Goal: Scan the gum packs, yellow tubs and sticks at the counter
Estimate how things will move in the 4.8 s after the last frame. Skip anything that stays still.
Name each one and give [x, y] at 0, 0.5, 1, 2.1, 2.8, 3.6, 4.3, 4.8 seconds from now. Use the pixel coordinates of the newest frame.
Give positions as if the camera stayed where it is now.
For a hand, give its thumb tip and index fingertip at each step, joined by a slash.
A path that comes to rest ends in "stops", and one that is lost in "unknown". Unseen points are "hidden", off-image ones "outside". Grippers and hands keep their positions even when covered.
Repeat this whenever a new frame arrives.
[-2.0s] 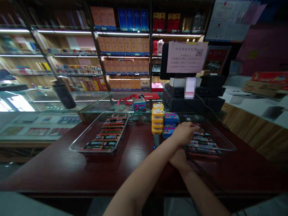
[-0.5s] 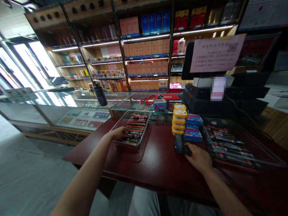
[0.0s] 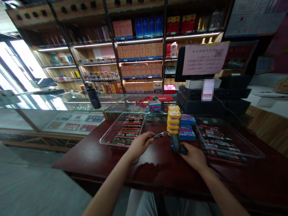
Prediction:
black handheld barcode scanner: [176, 145] [182, 151] [182, 151] [179, 146] [176, 138] [180, 149] [180, 147] [180, 146]
dark green wrapped stick: [159, 136] [166, 142] [164, 141] [164, 137] hidden hidden hidden hidden
left hand: [152, 140]/[156, 137] [161, 149]/[163, 143] [159, 148]/[161, 144] [159, 145]/[162, 140] [211, 134]/[211, 132] [193, 134]/[195, 134] [130, 128]/[131, 125] [129, 122]/[131, 120]
right hand: [181, 151]/[180, 145] [184, 161]/[184, 154] [182, 162]/[182, 157] [184, 154]/[184, 145] [185, 151]/[186, 148] [185, 152]/[185, 144] stops

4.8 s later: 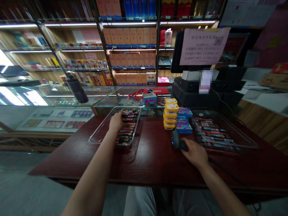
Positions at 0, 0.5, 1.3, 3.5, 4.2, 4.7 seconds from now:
black handheld barcode scanner: [177, 141] [181, 141] [186, 144] hidden [176, 141] [177, 141]
dark green wrapped stick: [128, 114] [161, 131] [163, 135] hidden hidden hidden
left hand: [122, 118]/[124, 116] [156, 137]/[157, 135] [159, 140]/[158, 138] [213, 129]/[217, 130] [142, 112]/[145, 111] [126, 123]/[128, 120]
right hand: [183, 148]/[182, 139] [184, 149]/[184, 142] [186, 153]/[186, 150] unknown

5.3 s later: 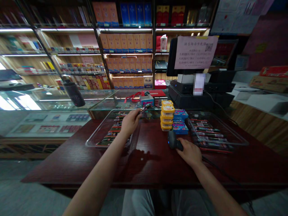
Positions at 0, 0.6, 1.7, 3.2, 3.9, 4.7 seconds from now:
black handheld barcode scanner: [173, 141] [183, 143] [182, 145] [172, 136] [175, 142] [175, 141]
dark wrapped stick: [144, 109] [165, 140] [164, 137] hidden hidden hidden
left hand: [141, 115]/[142, 110] [162, 145]/[164, 140] [162, 141]/[163, 138] [208, 133]/[215, 134] [156, 120]/[159, 120] [123, 120]/[125, 117]
right hand: [178, 147]/[178, 140] [182, 151]/[184, 148] [184, 154]/[186, 147] [181, 145]/[179, 140] [179, 148]/[180, 141] [179, 147]/[180, 141]

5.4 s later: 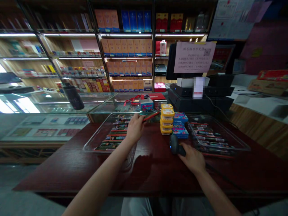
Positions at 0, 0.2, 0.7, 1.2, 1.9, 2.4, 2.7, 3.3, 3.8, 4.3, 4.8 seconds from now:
black handheld barcode scanner: [176, 145] [177, 146] [180, 152] [180, 152] [173, 146] [179, 150] [171, 139] [179, 149] [174, 146] stops
red wrapped stick: [151, 116] [159, 134] [159, 139] [160, 140] [159, 136] [197, 127] [218, 133] hidden hidden hidden hidden
left hand: [145, 123]/[145, 118] [153, 139]/[155, 133] [156, 144]/[154, 143] [156, 144]/[155, 143] [154, 143]/[155, 140] [190, 134]/[192, 128] [211, 136]/[215, 133] [200, 131]/[204, 130] [135, 116]/[137, 113] [124, 126]/[125, 123] [131, 114]/[132, 111]
right hand: [180, 152]/[180, 145] [180, 154]/[180, 147] [180, 163]/[181, 158] [180, 162]/[181, 161] [177, 153]/[179, 146] [178, 151]/[179, 145] [181, 150]/[180, 143] [178, 151]/[180, 145] stops

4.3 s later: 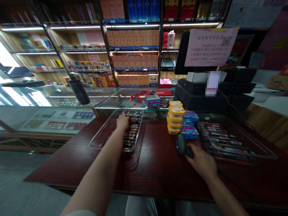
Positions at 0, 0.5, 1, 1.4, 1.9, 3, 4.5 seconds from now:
black handheld barcode scanner: [183, 146] [182, 146] [189, 146] [196, 154] [195, 154] [186, 147] [185, 147]
red wrapped stick: hidden [141, 106] [169, 138] [169, 140] [170, 140] [196, 121] hidden
left hand: [129, 122]/[130, 119] [138, 111]/[138, 107] [166, 145]/[166, 141] [166, 144]/[166, 141] [167, 144]/[166, 143] [189, 131]/[192, 122] [146, 110]/[148, 108]
right hand: [187, 153]/[189, 147] [187, 152]/[188, 146] [190, 156]/[191, 149] [197, 165]/[198, 163] [196, 166]/[197, 164] [188, 152]/[190, 145] [189, 153]/[190, 147]

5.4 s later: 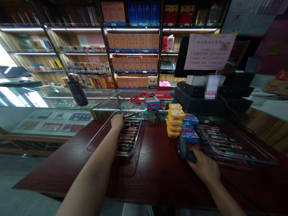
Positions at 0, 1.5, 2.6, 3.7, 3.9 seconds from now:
black handheld barcode scanner: [184, 150] [192, 162] [185, 151] [181, 139] [181, 139]
dark wrapped stick with pink label: [130, 115] [169, 138] [172, 138] hidden hidden
left hand: [124, 119]/[124, 117] [164, 146]/[164, 143] [165, 147]/[166, 143] [213, 131]/[218, 129] [211, 132]/[213, 132]
right hand: [189, 157]/[190, 151] [193, 177]/[192, 169] [190, 158]/[191, 150] [194, 156]/[193, 153] [194, 155]/[193, 153]

